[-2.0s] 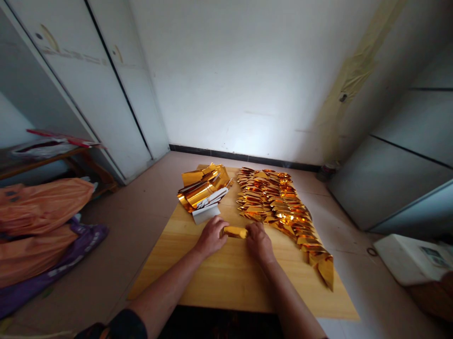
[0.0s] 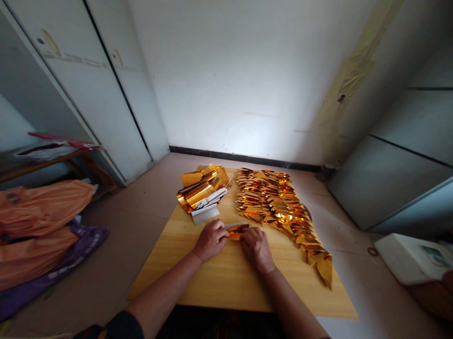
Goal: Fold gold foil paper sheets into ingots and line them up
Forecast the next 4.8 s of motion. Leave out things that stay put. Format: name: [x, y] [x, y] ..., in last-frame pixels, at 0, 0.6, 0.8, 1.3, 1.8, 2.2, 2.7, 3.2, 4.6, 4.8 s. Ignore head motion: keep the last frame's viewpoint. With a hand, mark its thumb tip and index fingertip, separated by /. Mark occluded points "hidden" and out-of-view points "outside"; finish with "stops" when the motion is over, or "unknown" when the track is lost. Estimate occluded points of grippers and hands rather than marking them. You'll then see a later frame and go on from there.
left hand: [223, 236]/[228, 238] [225, 230]/[226, 235] [225, 229]/[224, 234] [224, 230]/[224, 232] [228, 230]/[227, 230] [233, 236]/[231, 240] [229, 241]/[231, 241] stops
right hand: [242, 238]/[239, 240] [244, 231]/[240, 234] [244, 231]/[241, 234] [245, 231]/[243, 232] [247, 232]/[245, 232] [247, 233]/[244, 236] [241, 233]/[244, 235] [247, 235]/[246, 235] [251, 240]/[248, 242] [251, 238]/[249, 228]

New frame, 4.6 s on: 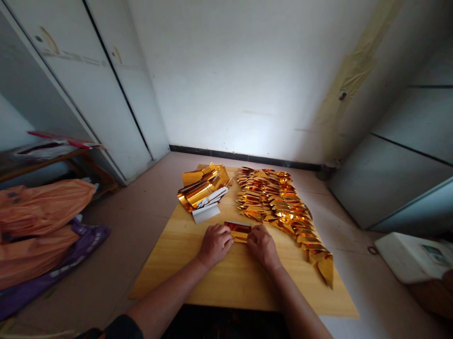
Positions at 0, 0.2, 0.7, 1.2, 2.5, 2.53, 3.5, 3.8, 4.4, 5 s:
gold foil paper sheet: [239, 233] [240, 234] [237, 232] [238, 236] [234, 242] [234, 242] stops
left hand: [232, 239]/[232, 242] [230, 238]/[231, 241] [228, 237]/[232, 220] [223, 242]/[232, 240] [226, 249]/[234, 245] [226, 249]/[233, 246] [229, 252]/[234, 248] [232, 248]/[233, 247] [234, 247]/[234, 250] [232, 255]/[236, 251]
right hand: [252, 239]/[249, 241] [252, 237]/[250, 228] [247, 239]/[244, 235] [248, 249]/[245, 246] [239, 240]/[237, 240] [239, 241]/[237, 240] [246, 255]/[242, 249] [247, 254]/[243, 250] [247, 255]/[244, 248] [246, 245]/[245, 247]

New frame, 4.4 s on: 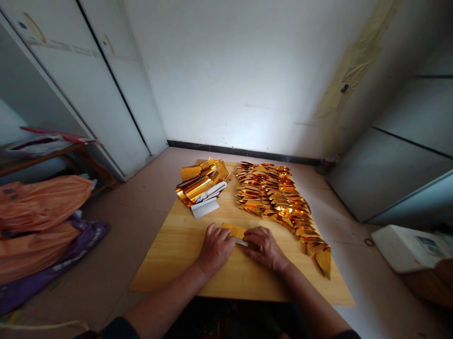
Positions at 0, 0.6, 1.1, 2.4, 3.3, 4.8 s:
left hand: [233, 240]/[233, 243] [231, 247]/[235, 245] [232, 250]/[237, 245] [233, 234]/[233, 236] [238, 240]/[235, 243] [231, 244]/[235, 244]
right hand: [246, 248]/[243, 241] [245, 238]/[244, 240] [244, 239]/[245, 239] [242, 244]/[239, 246] [240, 240]/[238, 242] [241, 233]/[241, 235]

